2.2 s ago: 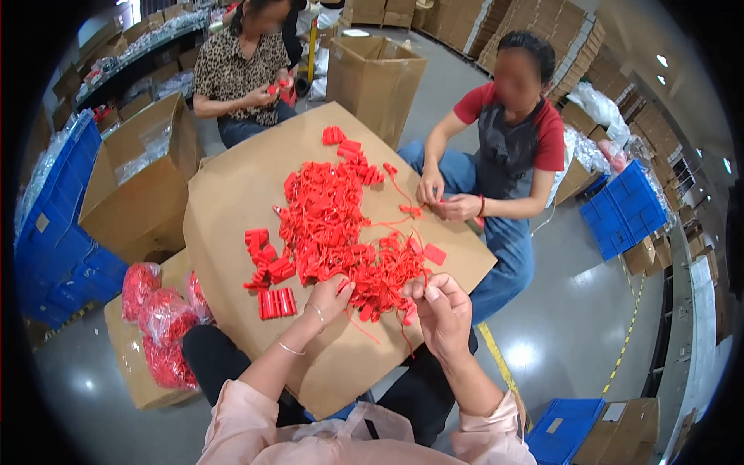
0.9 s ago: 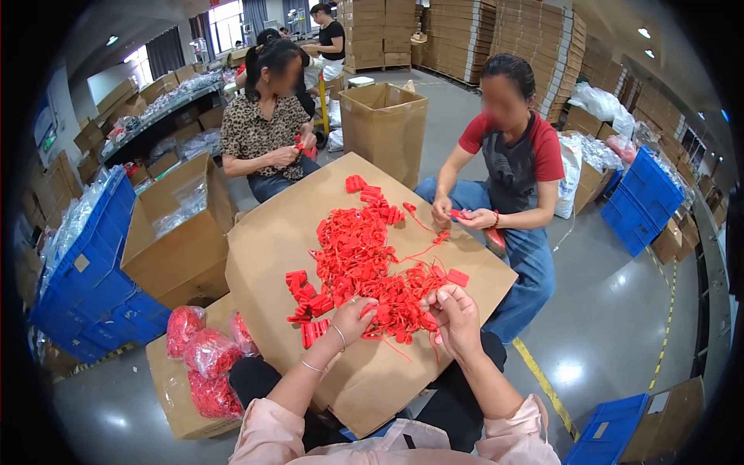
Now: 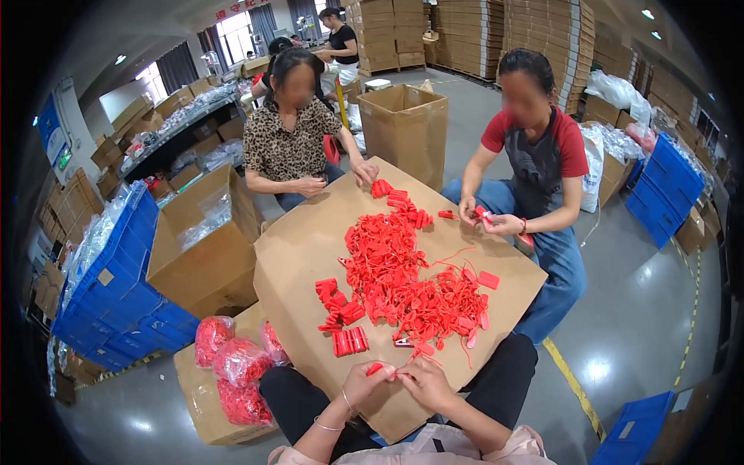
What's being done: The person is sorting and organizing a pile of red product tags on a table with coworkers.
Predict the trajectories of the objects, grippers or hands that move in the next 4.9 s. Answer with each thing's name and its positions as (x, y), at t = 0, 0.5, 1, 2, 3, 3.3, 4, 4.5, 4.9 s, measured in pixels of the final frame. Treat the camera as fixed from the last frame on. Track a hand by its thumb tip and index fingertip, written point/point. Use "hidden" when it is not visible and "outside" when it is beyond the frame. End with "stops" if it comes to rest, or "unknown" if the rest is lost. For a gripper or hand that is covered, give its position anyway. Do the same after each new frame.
string of red tags: (387, 369) (388, 375) (387, 379) (385, 381) (390, 380) (392, 376) (397, 381) stops
left hand: (391, 369)/(395, 370) (386, 385)/(386, 389) (388, 391)/(392, 392) (388, 387)/(392, 376) (390, 385)/(401, 377) (401, 386)/(405, 372) (400, 373)/(407, 364) (400, 381)/(399, 378) (390, 386)/(387, 392)
right hand: (402, 378)/(401, 372) (401, 387)/(400, 382) (398, 392)/(400, 388) (401, 388)/(401, 383) (399, 388)/(397, 383) (403, 387)/(406, 382) (412, 380)/(413, 380) (430, 364)/(428, 367) (429, 371)/(429, 370)

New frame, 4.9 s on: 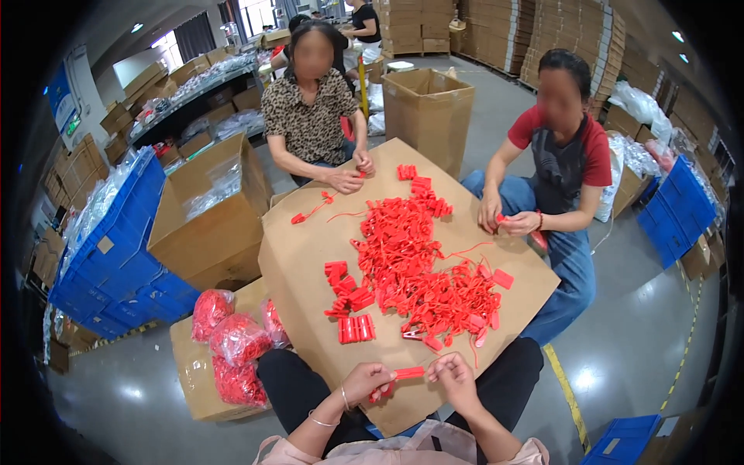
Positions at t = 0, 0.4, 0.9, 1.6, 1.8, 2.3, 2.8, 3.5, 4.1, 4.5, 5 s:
string of red tags: (401, 377) (401, 389) (401, 398) (378, 381) (365, 376) (366, 373) (393, 389) (430, 352) (404, 367) (412, 373) (410, 381)
left hand: (394, 378)/(390, 384) (400, 377)/(406, 380) (405, 398)/(411, 397) (368, 371)/(372, 375) (349, 364)/(355, 366) (355, 361)/(361, 364) (393, 382)/(395, 387) (426, 343)/(436, 348) (400, 347)/(407, 349) (409, 352)/(413, 356) (408, 363)/(411, 364)
right hand: (437, 367)/(436, 366) (408, 399)/(402, 395) (414, 390)/(407, 388) (423, 340)/(419, 329) (383, 340)/(381, 326) (377, 342)/(372, 328) (399, 363)/(394, 357) (446, 340)/(441, 339) (419, 356)/(418, 352) (422, 365)/(422, 355) (417, 376)/(419, 371)

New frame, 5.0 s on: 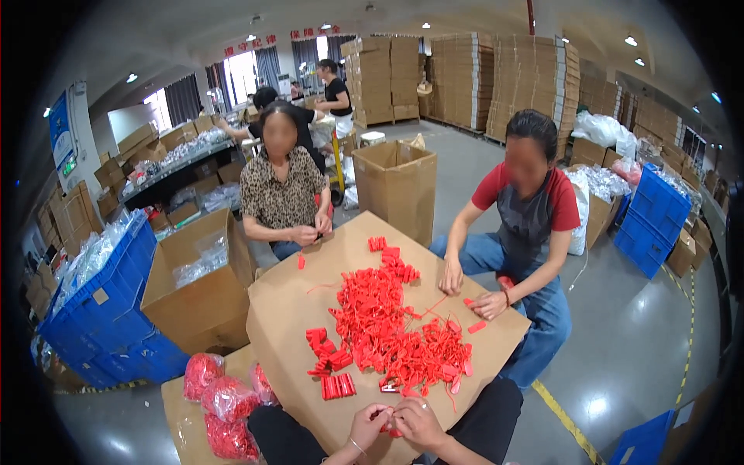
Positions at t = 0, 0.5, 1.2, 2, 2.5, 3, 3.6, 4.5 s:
string of red tags: (392, 427) (388, 427) (389, 438) (381, 440) (382, 433) (380, 433) (392, 438) (390, 434)
left hand: (389, 411)/(392, 412) (387, 424)/(388, 420) (387, 432)/(388, 431) (379, 431)/(382, 433) (375, 425)/(378, 428) (371, 421)/(374, 424) (383, 444)/(385, 450) (378, 433)/(385, 429)
right hand: (397, 421)/(398, 416) (394, 423)/(396, 419) (394, 433)/(391, 429) (389, 430)/(386, 428) (393, 431)/(389, 429) (389, 439)/(387, 434) (400, 445)/(397, 440) (411, 432)/(412, 429)

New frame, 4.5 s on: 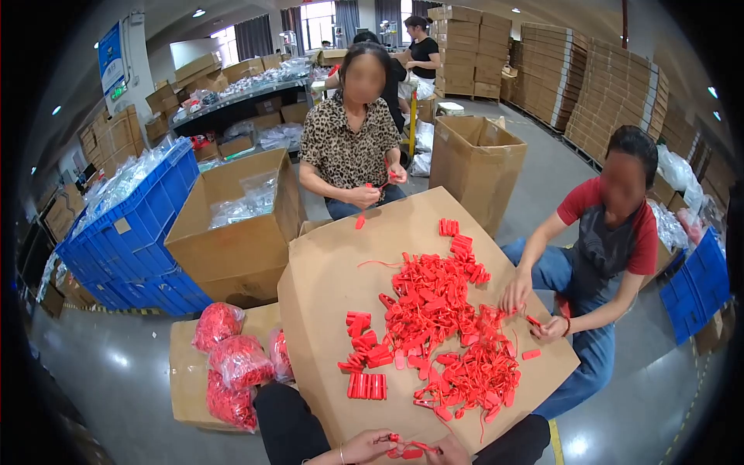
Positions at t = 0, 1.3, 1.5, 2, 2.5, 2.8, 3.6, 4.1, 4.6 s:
left hand: (394, 445)/(403, 442) (411, 453)/(413, 446) (414, 455)/(416, 440) (408, 458)/(410, 450) (399, 452)/(402, 445) (397, 451)/(402, 445) (396, 458)/(396, 452) (400, 456)/(405, 451) (355, 385)/(345, 376)
right hand: (429, 452)/(431, 450) (424, 453)/(419, 447) (422, 455)/(419, 449) outside/(419, 456) outside/(393, 463) outside/(401, 461) (413, 451)/(414, 450) (417, 453)/(412, 454) (424, 434)/(416, 437)

